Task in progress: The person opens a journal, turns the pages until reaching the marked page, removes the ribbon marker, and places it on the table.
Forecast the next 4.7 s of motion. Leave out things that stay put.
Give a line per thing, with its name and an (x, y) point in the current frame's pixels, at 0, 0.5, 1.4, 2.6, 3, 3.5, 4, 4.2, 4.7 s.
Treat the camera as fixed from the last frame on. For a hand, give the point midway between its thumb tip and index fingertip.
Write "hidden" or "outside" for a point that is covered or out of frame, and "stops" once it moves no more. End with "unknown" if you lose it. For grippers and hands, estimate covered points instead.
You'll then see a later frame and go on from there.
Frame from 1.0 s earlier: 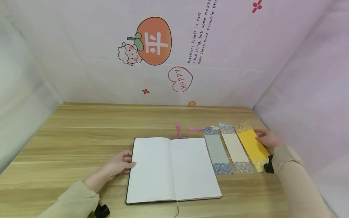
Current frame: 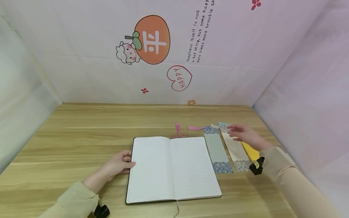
right hand: (232, 130) (208, 139) (194, 149) (196, 158) (191, 157) (174, 172) (166, 186) (165, 187) (169, 183)

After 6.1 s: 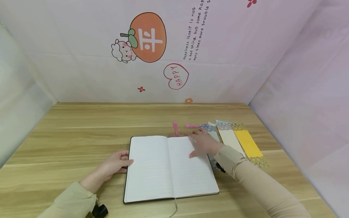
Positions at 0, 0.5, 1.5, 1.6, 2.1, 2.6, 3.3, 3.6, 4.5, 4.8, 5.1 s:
right hand: (191, 145) (191, 147) (194, 159) (192, 158) (185, 150) (167, 166) (165, 180) (173, 174) (188, 148) (191, 144) (191, 144)

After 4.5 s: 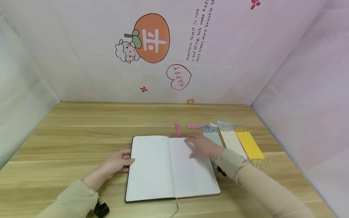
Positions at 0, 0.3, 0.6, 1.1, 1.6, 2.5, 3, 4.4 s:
right hand: (190, 149) (192, 144) (193, 144) (194, 146) (194, 149) (197, 158) (192, 147) (168, 173)

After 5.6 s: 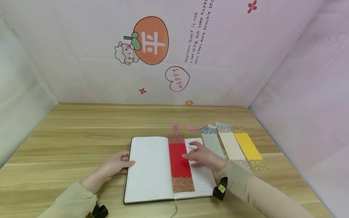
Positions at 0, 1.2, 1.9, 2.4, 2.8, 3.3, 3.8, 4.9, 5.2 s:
red bookmark with pink tassel: (181, 163) (177, 164) (173, 166) (184, 164) (217, 147) (253, 137) (264, 138) (264, 145) (264, 145)
right hand: (189, 150) (179, 143) (175, 151) (187, 147) (220, 133) (256, 125) (270, 129) (272, 135) (256, 130)

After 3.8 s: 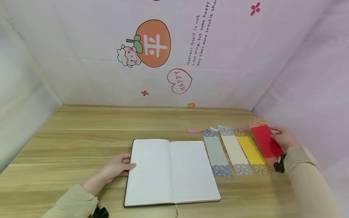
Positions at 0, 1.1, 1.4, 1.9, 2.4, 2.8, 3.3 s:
black journal with lined pages: (172, 172) (172, 172) (172, 172) (172, 170) (174, 169) (184, 168) (194, 168)
red bookmark with pink tassel: (267, 142) (267, 149) stops
left hand: (139, 161) (139, 161) (139, 161) (137, 156) (153, 141) (178, 149) (191, 172)
right hand: (274, 132) (277, 139) (260, 134) (215, 145) (186, 150) (188, 139) (206, 143)

